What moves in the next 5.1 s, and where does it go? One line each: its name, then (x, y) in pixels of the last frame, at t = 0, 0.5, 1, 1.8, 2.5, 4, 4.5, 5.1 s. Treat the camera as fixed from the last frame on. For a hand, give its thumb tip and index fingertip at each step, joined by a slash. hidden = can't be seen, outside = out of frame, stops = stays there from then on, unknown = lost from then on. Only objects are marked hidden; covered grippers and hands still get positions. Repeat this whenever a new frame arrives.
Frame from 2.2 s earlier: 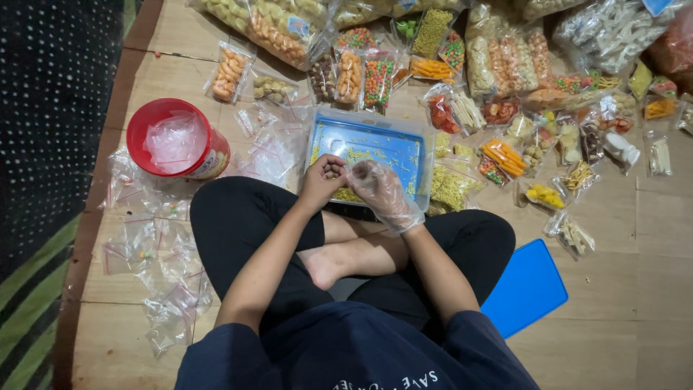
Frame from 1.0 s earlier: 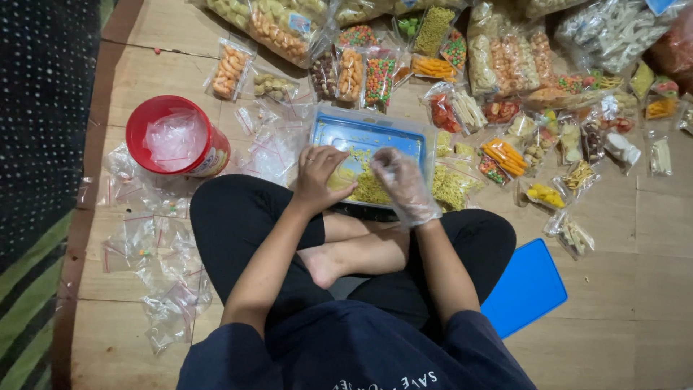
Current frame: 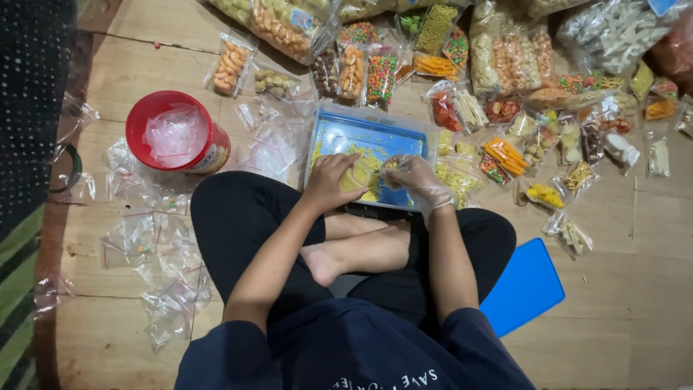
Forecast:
left hand: (366, 191)/(360, 155) (373, 188)/(366, 160) (372, 186)/(365, 156) (362, 180)/(365, 150) (366, 180)/(360, 150) (366, 188)/(362, 160) (365, 183)/(359, 157) (358, 175)/(355, 153)
right hand: (383, 172)/(381, 171) (379, 162)/(372, 165) (375, 172)/(373, 166) (364, 178)/(364, 174) (361, 168)/(361, 168) (369, 167)/(366, 163) (381, 164)/(365, 153) (375, 158)/(364, 148)

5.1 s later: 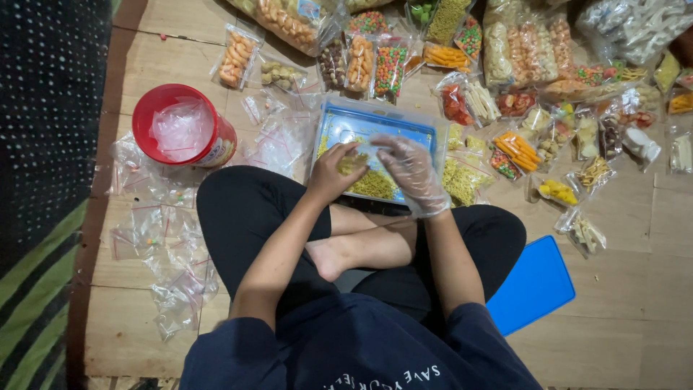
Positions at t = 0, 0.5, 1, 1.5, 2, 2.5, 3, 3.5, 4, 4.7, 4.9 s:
small clear zip bag of yellow snack bits: (353, 161) (339, 151) (356, 164) (359, 167) (356, 164) (337, 154) (346, 159) (351, 164) (348, 163) (338, 154) (342, 158)
left hand: (362, 168)/(359, 145) (345, 146)/(342, 132) (368, 171)/(362, 147) (372, 179)/(367, 153) (368, 177)/(365, 149) (343, 145)/(338, 133) (359, 159)/(351, 141) (366, 173)/(361, 147) (361, 170)/(359, 153) (355, 159)/(344, 135) (361, 167)/(349, 140)
right hand: (379, 151)/(368, 141) (373, 194)/(381, 192) (382, 171)/(381, 162) (380, 165)/(371, 153) (374, 164)/(363, 142) (392, 148)/(387, 142) (369, 162)/(363, 148) (364, 165)/(369, 164) (373, 149)/(373, 148) (363, 186)/(362, 180) (381, 174)/(374, 169)

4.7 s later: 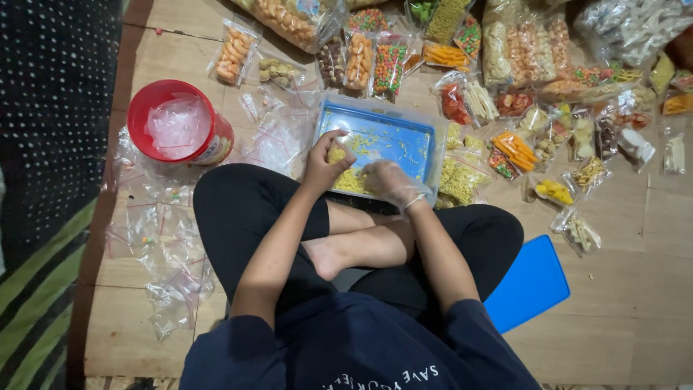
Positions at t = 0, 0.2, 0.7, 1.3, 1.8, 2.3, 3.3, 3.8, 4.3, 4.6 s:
small clear zip bag of yellow snack bits: (339, 152) (343, 156) (357, 162) (357, 160) (357, 159) (354, 157) (333, 142) (337, 144) (347, 152) (353, 158)
left hand: (356, 157)/(345, 133) (363, 165)/(351, 138) (374, 182)/(361, 150) (376, 174)/(361, 147) (373, 173)/(359, 146) (368, 172)/(357, 142) (348, 147)/(330, 127) (356, 149)/(338, 128) (366, 165)/(350, 131) (367, 168)/(356, 143)
right hand: (364, 185)/(363, 178) (382, 173)/(375, 167) (384, 152)/(382, 153) (373, 147)/(367, 136) (378, 149)/(364, 136) (362, 148)/(361, 133) (353, 165)/(362, 161) (408, 169)/(413, 161) (350, 183)/(360, 174) (372, 178)/(373, 177)

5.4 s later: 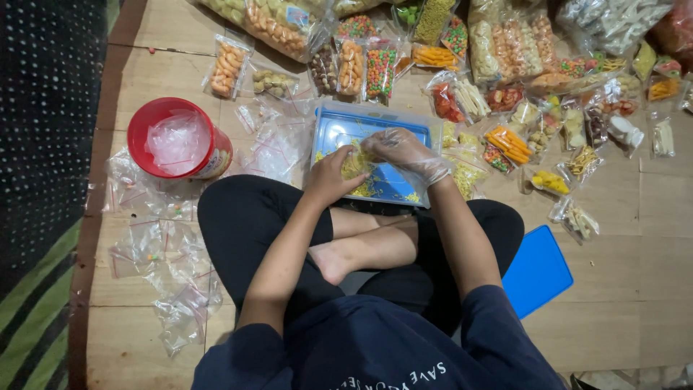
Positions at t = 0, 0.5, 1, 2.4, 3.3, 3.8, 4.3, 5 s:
small clear zip bag of yellow snack bits: (355, 164) (353, 162) (351, 163) (360, 163) (348, 162) (330, 153) (336, 158) (351, 167)
left hand: (364, 176)/(354, 149) (364, 174)/(353, 147) (356, 180)/(357, 143) (360, 177)/(356, 154) (359, 178)/(350, 144) (350, 156)/(326, 132) (359, 163)/(339, 144) (367, 177)/(356, 150)
right hand: (367, 142)/(363, 146) (370, 154)/(359, 143) (360, 172)/(359, 157) (373, 155)/(377, 159) (350, 159)/(351, 162) (360, 142)/(359, 132) (364, 183)/(369, 174) (375, 160)/(376, 154)

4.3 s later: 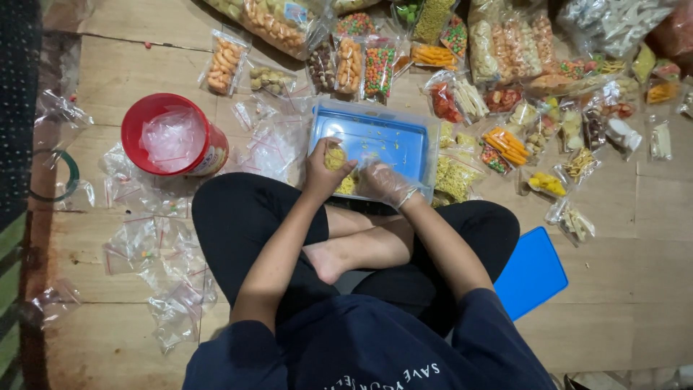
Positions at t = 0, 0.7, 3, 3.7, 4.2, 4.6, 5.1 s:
small clear zip bag of yellow snack bits: (336, 157) (350, 167) (346, 155) (338, 150) (338, 154) stops
left hand: (359, 163)/(339, 143) (366, 176)/(355, 150) (357, 168)/(345, 145) (350, 159)/(335, 140) (357, 161)/(340, 146) stops
right hand: (362, 182)/(367, 174) (374, 160)/(375, 154) (398, 174)/(406, 176) (375, 167)/(375, 155) (363, 164)/(371, 143) (356, 150)/(364, 130) (348, 155)/(342, 140)

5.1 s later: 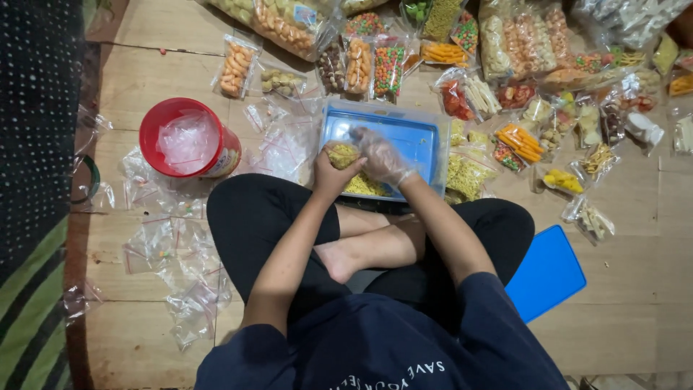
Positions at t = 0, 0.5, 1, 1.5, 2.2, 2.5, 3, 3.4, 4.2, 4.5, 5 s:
small clear zip bag of yellow snack bits: (342, 154) (346, 159) (349, 161) (358, 167) (360, 165) (360, 166) (355, 166) (357, 159) (362, 167) (366, 174) (361, 165)
left hand: (365, 161)/(345, 147) (357, 162)/(341, 145) (366, 164)/(347, 150) (375, 176)/(361, 152) (373, 178)/(362, 153) (373, 178)/(361, 153) (373, 175)/(356, 149) (360, 168)/(354, 139) (371, 180)/(365, 158) (369, 189)/(369, 160) (366, 177)/(360, 155)
right hand: (357, 153)/(351, 138) (396, 172)/(408, 177) (361, 188)/(369, 181) (381, 172)/(383, 177) (376, 152)/(375, 150) (376, 151)/(367, 149) (367, 156)/(360, 149) (397, 151)/(390, 145) (402, 159)/(379, 149) (396, 169)/(369, 161) (408, 161)/(381, 148)

